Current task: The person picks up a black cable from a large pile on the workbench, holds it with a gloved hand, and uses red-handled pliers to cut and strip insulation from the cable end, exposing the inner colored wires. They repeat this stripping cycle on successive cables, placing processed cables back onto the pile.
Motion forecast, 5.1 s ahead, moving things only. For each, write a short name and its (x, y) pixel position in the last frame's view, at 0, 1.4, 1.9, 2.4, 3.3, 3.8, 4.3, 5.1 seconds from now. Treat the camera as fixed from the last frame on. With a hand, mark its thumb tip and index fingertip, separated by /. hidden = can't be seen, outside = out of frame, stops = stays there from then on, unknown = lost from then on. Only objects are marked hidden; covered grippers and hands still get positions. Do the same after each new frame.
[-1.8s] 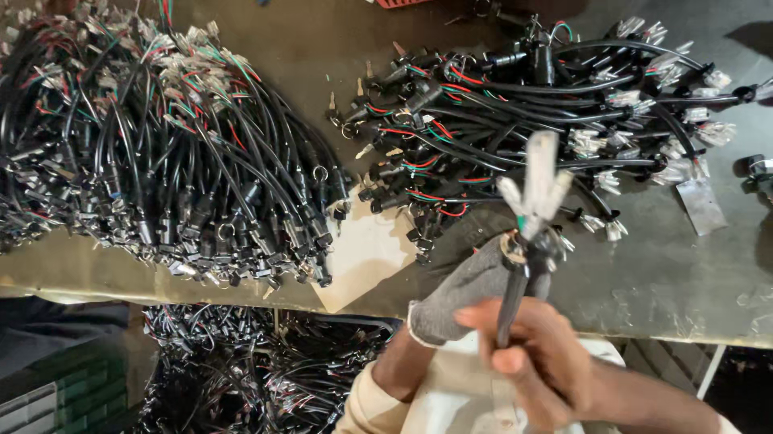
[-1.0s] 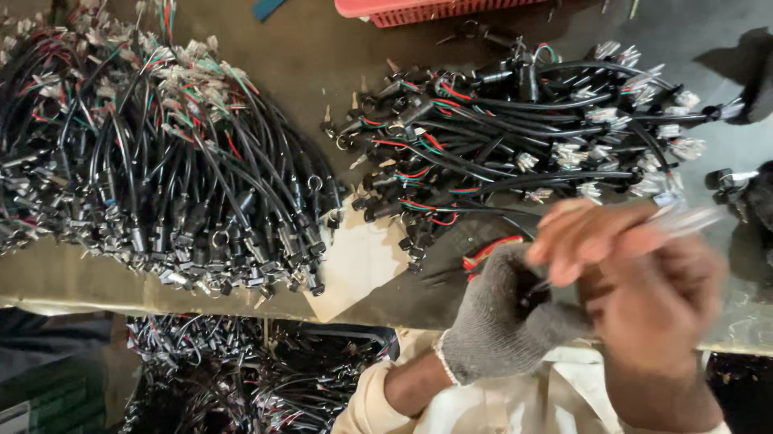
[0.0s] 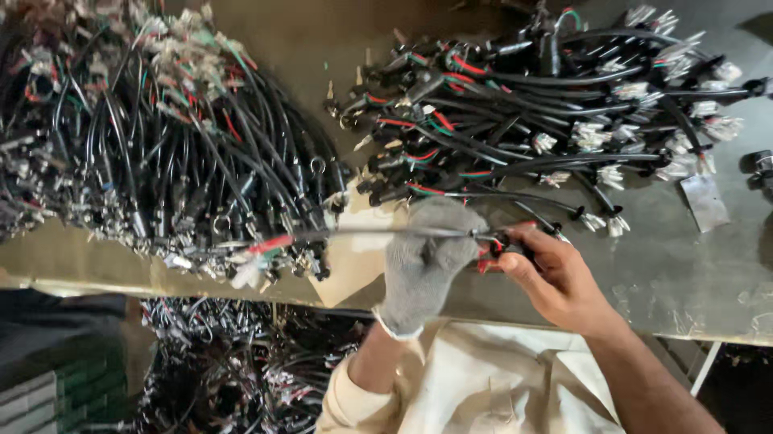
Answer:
red-handled pliers: (486, 263) (486, 263) (486, 263) (486, 263) (486, 263) (486, 263) (555, 243) (520, 278)
black cable with key switch: (386, 231) (394, 287) (395, 260) (404, 224) (405, 256) (411, 173) (519, 164) (540, 229)
left hand: (476, 241)/(472, 227) (483, 263)/(482, 253) (494, 269)/(470, 236) (492, 270)/(482, 229) (515, 307)/(517, 298) (455, 257)/(460, 228) (473, 288)/(486, 270) (491, 313)/(481, 242)
right hand: (508, 258)/(496, 244) (496, 264)/(488, 228) (505, 266)/(500, 234) (511, 268)/(503, 237) (530, 308)/(471, 283) (484, 295)/(487, 249) (572, 258)/(551, 236) (500, 280)/(511, 257)

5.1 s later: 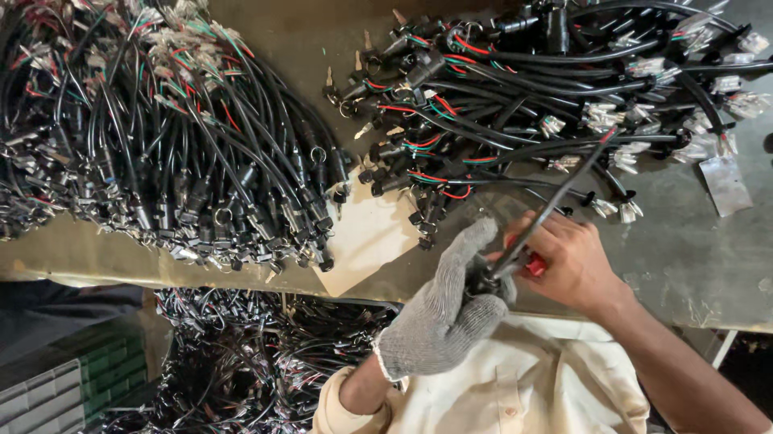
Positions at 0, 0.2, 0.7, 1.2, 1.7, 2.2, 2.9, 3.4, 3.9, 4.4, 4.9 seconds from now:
red-handled pliers: (527, 263) (521, 270) (527, 268) (522, 267) (521, 267) (502, 237) (522, 244) stops
black cable with key switch: (546, 211) (542, 193) (535, 174) (552, 165) (561, 217) (288, 163) hidden hidden hidden hidden hidden
black cable with key switch: (510, 182) (510, 182) (510, 182) (510, 182) (510, 182) (510, 182) (598, 163) (497, 246) (454, 248) (664, 363) (502, 146)
left hand: (494, 299)/(484, 225) (499, 297)/(480, 232) (489, 280)/(476, 238) (496, 286)/(479, 227) (496, 305)/(504, 241) (332, 239)/(289, 205) (472, 293)/(489, 233) (482, 225)/(499, 214) (464, 284)/(486, 268) outside/(686, 433) (460, 251)/(490, 240)
right hand: (506, 266)/(517, 242) (516, 275)/(508, 243) (512, 275)/(535, 262) (503, 274)/(523, 257) (499, 275)/(502, 244) (476, 261)/(496, 211) (606, 176)/(597, 151) (516, 280)/(516, 250) (481, 294)/(483, 267) outside/(718, 370) (550, 222)/(529, 181)

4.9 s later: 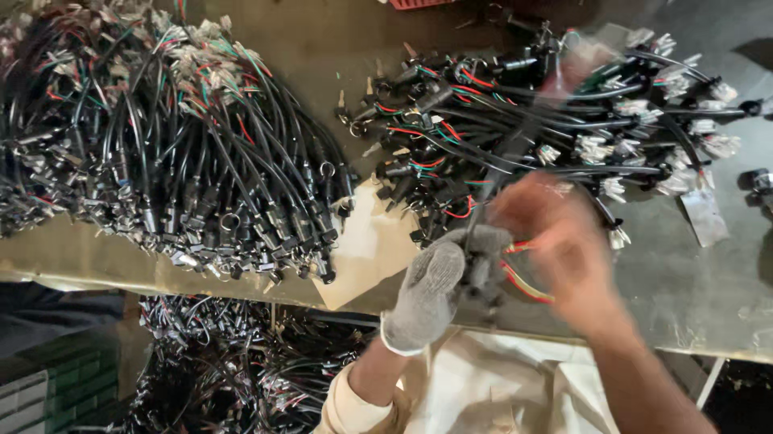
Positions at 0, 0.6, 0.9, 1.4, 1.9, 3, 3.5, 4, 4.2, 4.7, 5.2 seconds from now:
red-handled pliers: (512, 263) (512, 263) (512, 263) (512, 263) (512, 263) (557, 262) (516, 270) (513, 276) (517, 277) (510, 277) (489, 258)
black cable with key switch: (501, 169) (408, 262) (412, 230) (427, 226) (414, 283) (541, 181) (552, 232) (522, 179) (533, 192) (543, 190) (509, 208)
left hand: (460, 263)/(488, 255) (504, 280)/(479, 254) (504, 279)/(489, 251) (508, 290)/(521, 253) (514, 332)/(519, 309) (482, 292)/(493, 263) (497, 322)/(492, 255) (492, 298)/(467, 241) (484, 291)/(469, 248) (493, 304)/(475, 240) (454, 291)/(439, 240)
right hand: (544, 238)/(525, 201) (518, 272)/(506, 243) (514, 276)/(505, 245) (510, 288)/(503, 281) (523, 332)/(472, 295) (516, 281)/(512, 264) (500, 278)/(513, 256) (508, 286)/(517, 265) (510, 290)/(526, 274) (500, 289)/(514, 275) (480, 271)/(496, 247)

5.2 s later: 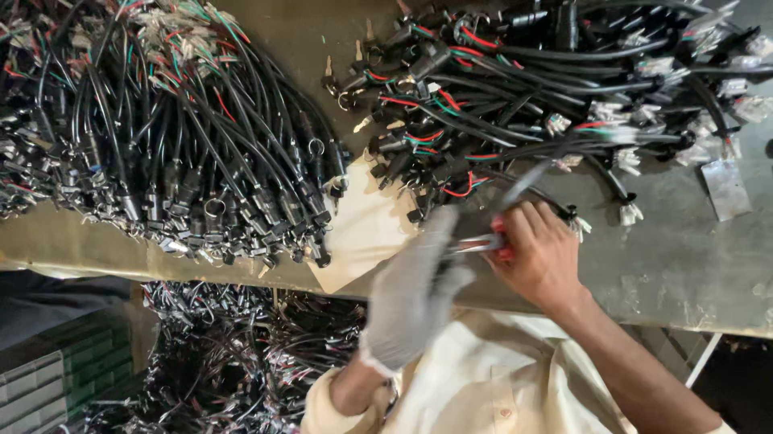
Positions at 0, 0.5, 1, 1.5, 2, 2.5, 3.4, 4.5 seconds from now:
black cable with key switch: (519, 187) (380, 190) (259, 193) stops
black cable with key switch: (568, 140) (575, 139) (583, 146) (455, 102) (444, 99) (443, 123) (462, 320) (641, 274)
black cable with key switch: hidden hidden hidden (552, 193) (547, 206) (572, 186) (577, 166) (577, 166)
left hand: (458, 277)/(440, 223) (420, 229)/(391, 186) (511, 271)/(507, 244) (384, 200)/(419, 179) (410, 188)/(421, 163) (378, 218)/(427, 217) (518, 272)/(551, 233) (563, 305)/(562, 300)
right hand: (485, 250)/(502, 225) (526, 169)/(512, 148) (544, 220)/(531, 223) (480, 243)/(477, 220) (490, 245)/(477, 238) (522, 179)/(523, 170) (504, 374)/(468, 340) outside/(717, 235)

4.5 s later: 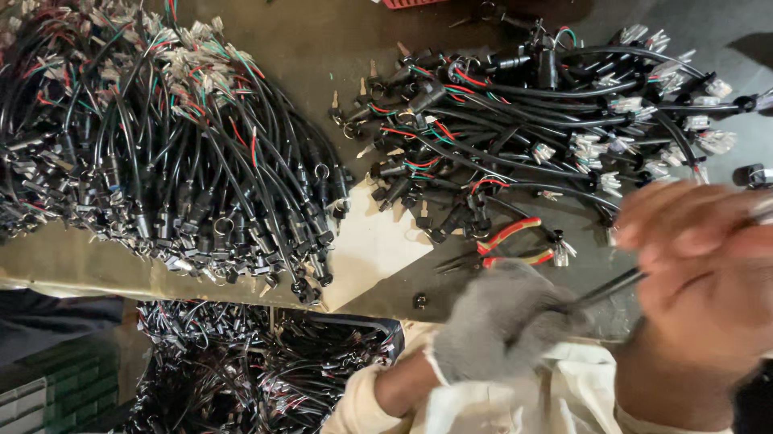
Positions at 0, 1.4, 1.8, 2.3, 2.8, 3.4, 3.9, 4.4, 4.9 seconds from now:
red-handled pliers: (489, 253) (489, 253) (489, 253) (489, 253) (489, 253) (489, 253) (554, 236) (510, 274) (503, 278)
black cable with key switch: (616, 285) (406, 234) (396, 226) (467, 185) (413, 290) (425, 171) (523, 185) (543, 235) (513, 185)
left hand: (548, 315)/(549, 312) (503, 287)/(492, 257) (497, 275)/(492, 258) (513, 292)/(515, 246) (499, 349)/(509, 323) (452, 269)/(460, 240) (466, 284)/(491, 257) (466, 283)/(468, 237) (489, 305)/(463, 243)
right hand: (747, 238)/(681, 250) (510, 284)/(505, 248) (505, 282)/(491, 251) (519, 287)/(501, 280) (511, 344)/(471, 315) (485, 297)/(500, 239) (561, 244)/(536, 233) (511, 277)/(517, 257) (499, 294)/(508, 270)

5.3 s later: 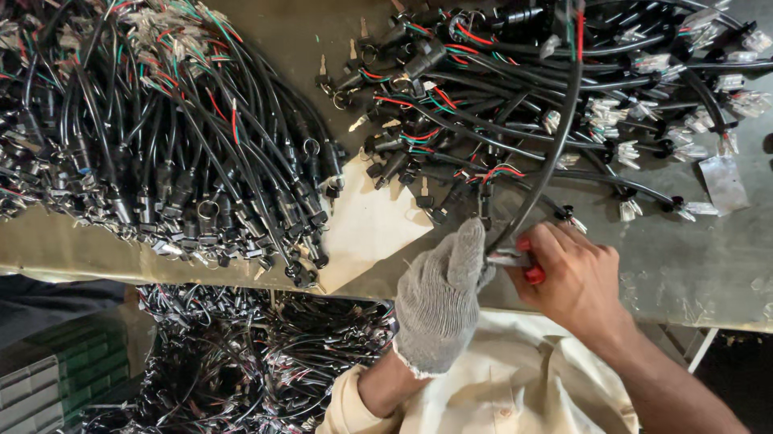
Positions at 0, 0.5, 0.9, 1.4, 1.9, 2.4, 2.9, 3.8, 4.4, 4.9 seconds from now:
red-handled pliers: (522, 259) (508, 259) (513, 273) (484, 244) (499, 245) stops
black cable with key switch: (553, 157) (558, 166) (575, 239) (335, 144) (209, 113) stops
black cable with key switch: (586, 176) (586, 176) (586, 176) (586, 176) (569, 177) (620, 214) (602, 249) (414, 239) stops
left hand: (485, 268)/(467, 223) (488, 279)/(468, 214) (492, 319)/(497, 250) (331, 236)/(283, 193) (481, 229)/(462, 174) (509, 263)/(525, 239) (496, 229)/(538, 226) (367, 183)/(401, 189) (377, 184)/(412, 190) (386, 199)/(424, 208)
right hand: (515, 265)/(530, 250) (500, 266)/(513, 249) (489, 274)/(494, 246) (456, 267)/(488, 219) (555, 204)/(541, 199) (587, 229)/(539, 242) (568, 292)/(514, 268) (514, 263)/(496, 241) (501, 265)/(494, 265) (492, 279)/(490, 265)

